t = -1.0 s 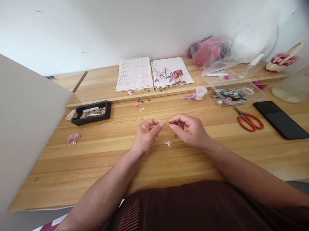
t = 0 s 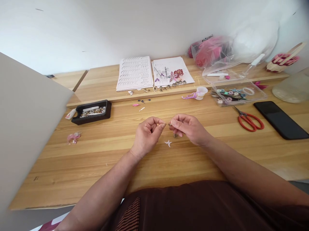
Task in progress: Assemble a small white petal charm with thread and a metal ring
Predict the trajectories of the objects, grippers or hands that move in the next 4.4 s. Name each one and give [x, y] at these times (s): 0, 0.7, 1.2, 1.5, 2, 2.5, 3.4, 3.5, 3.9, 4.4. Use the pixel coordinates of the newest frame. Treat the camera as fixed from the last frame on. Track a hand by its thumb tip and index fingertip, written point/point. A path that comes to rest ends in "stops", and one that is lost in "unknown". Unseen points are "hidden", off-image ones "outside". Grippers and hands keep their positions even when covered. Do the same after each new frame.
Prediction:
thin yellow thread: [168, 124] [166, 126] [168, 125] [168, 126] [167, 126] [168, 124] [168, 126] [168, 130] [170, 142] [171, 130]
left hand: [166, 124]/[163, 126] [169, 125]/[165, 128] [168, 124]/[164, 127] [168, 124]/[165, 127] [167, 126]/[163, 130] [169, 128]/[165, 131] [166, 126]/[164, 129] [168, 128]/[166, 130] [169, 138]/[167, 139] [170, 131]/[169, 131]
right hand: [169, 123]/[171, 127] [171, 127]/[170, 129] [169, 127]/[172, 130] [169, 128]/[173, 131] [170, 127]/[173, 131] [170, 126]/[174, 128] [171, 127]/[175, 130] [171, 132]/[173, 133] [175, 143]/[175, 144] [175, 128]/[176, 130]

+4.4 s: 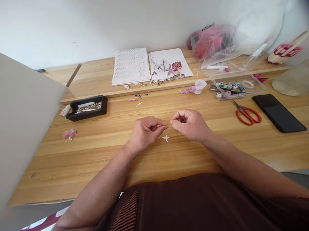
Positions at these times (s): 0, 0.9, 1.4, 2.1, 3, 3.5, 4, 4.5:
thin yellow thread: [169, 124] [166, 121] [169, 121] [167, 120] [166, 116] stops
left hand: [167, 126]/[167, 126] [164, 120]/[161, 120] [171, 123]/[167, 124] [166, 120]/[162, 122] [170, 124]/[166, 126] [167, 123]/[168, 123] [165, 120]/[163, 121] [164, 118]/[161, 121]
right hand: [172, 123]/[174, 125] [169, 122]/[173, 124] [168, 117]/[171, 121] [169, 120]/[173, 123] [169, 117]/[173, 120] [168, 117]/[171, 120] [168, 121]/[171, 123] [168, 120]/[171, 123]

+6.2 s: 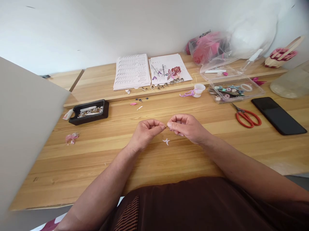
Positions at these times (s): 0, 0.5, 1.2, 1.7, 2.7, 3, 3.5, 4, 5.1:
thin yellow thread: [166, 126] [167, 126] [166, 124] [165, 123] [165, 123] [165, 123] [166, 122] [164, 120] [167, 121]
left hand: [167, 126]/[163, 129] [166, 126]/[163, 129] [163, 125]/[162, 126] [166, 124]/[160, 127] [166, 122]/[160, 126] [164, 123]/[161, 125] [164, 123]/[162, 125] [165, 121]/[156, 126] [165, 122]/[163, 125]
right hand: [167, 124]/[171, 128] [168, 127]/[171, 128] [167, 122]/[170, 128] [170, 124]/[169, 125] [169, 123]/[170, 125] [169, 120]/[170, 125] [168, 122]/[171, 124] [167, 123]/[168, 120] [168, 121]/[170, 123]

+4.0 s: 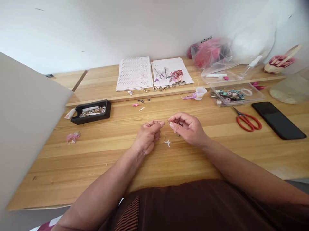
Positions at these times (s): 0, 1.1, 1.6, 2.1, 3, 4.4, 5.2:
thin yellow thread: [166, 122] [169, 123] [167, 125] [169, 124] [169, 125] [169, 125] [168, 128]
left hand: [167, 122]/[158, 127] [168, 124]/[165, 127] [168, 124]/[162, 129] [164, 121]/[166, 125] [167, 125]/[165, 121] [169, 127]/[167, 129] [166, 131]/[167, 134]
right hand: [170, 124]/[170, 122] [171, 123]/[172, 125] [171, 126]/[170, 128] [172, 123]/[172, 124] [169, 125]/[171, 127] [171, 126]/[170, 125] [172, 130]/[171, 130]

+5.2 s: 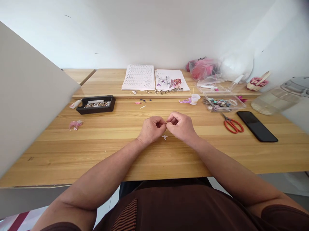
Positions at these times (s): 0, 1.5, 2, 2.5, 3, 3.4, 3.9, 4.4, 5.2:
left hand: [164, 126]/[164, 128] [168, 121]/[165, 122] [165, 123]/[166, 124] [165, 122]/[164, 125] [165, 123]/[165, 125] [165, 124]/[165, 125] [168, 122]/[164, 124] [169, 122]/[165, 125] [166, 124]/[164, 125]
right hand: [169, 125]/[168, 124] [167, 119]/[166, 120] [167, 122]/[166, 122] [167, 122]/[167, 122] [168, 122]/[165, 121] [168, 122]/[167, 122] [169, 118]/[167, 117] [168, 121]/[167, 121] [169, 122]/[168, 122]

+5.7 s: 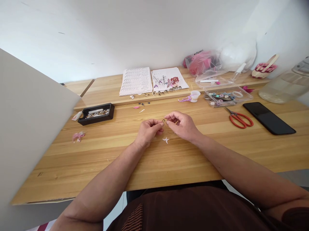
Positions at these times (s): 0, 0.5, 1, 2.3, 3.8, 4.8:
thin yellow thread: [164, 122] [162, 119] [158, 116] [166, 121] [166, 125] [161, 120]
left hand: [166, 124]/[163, 125] [165, 121]/[162, 122] [160, 118]/[157, 117] [168, 123]/[165, 124] [167, 122]/[163, 126] [161, 116]/[158, 119]
right hand: [168, 122]/[166, 119] [163, 124]/[163, 118] [166, 123]/[166, 125] [166, 119]/[166, 121] [165, 119]/[167, 122] [163, 124]/[166, 126]

